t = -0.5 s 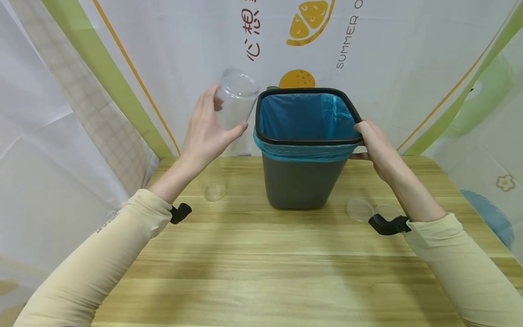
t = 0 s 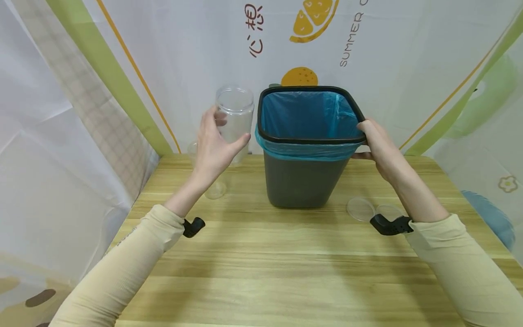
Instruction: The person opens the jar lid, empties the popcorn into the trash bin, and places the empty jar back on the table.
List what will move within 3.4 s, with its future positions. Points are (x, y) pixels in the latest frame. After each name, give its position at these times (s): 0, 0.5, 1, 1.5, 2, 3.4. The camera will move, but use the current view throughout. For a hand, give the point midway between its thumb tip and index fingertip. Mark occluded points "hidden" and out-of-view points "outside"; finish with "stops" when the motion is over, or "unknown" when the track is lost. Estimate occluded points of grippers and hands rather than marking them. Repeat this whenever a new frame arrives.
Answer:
clear plastic jar: (235, 124) (238, 141) (240, 154) (243, 167) (242, 172) (242, 172)
left hand: (231, 120) (235, 136) (238, 151) (239, 163) (239, 168) unknown

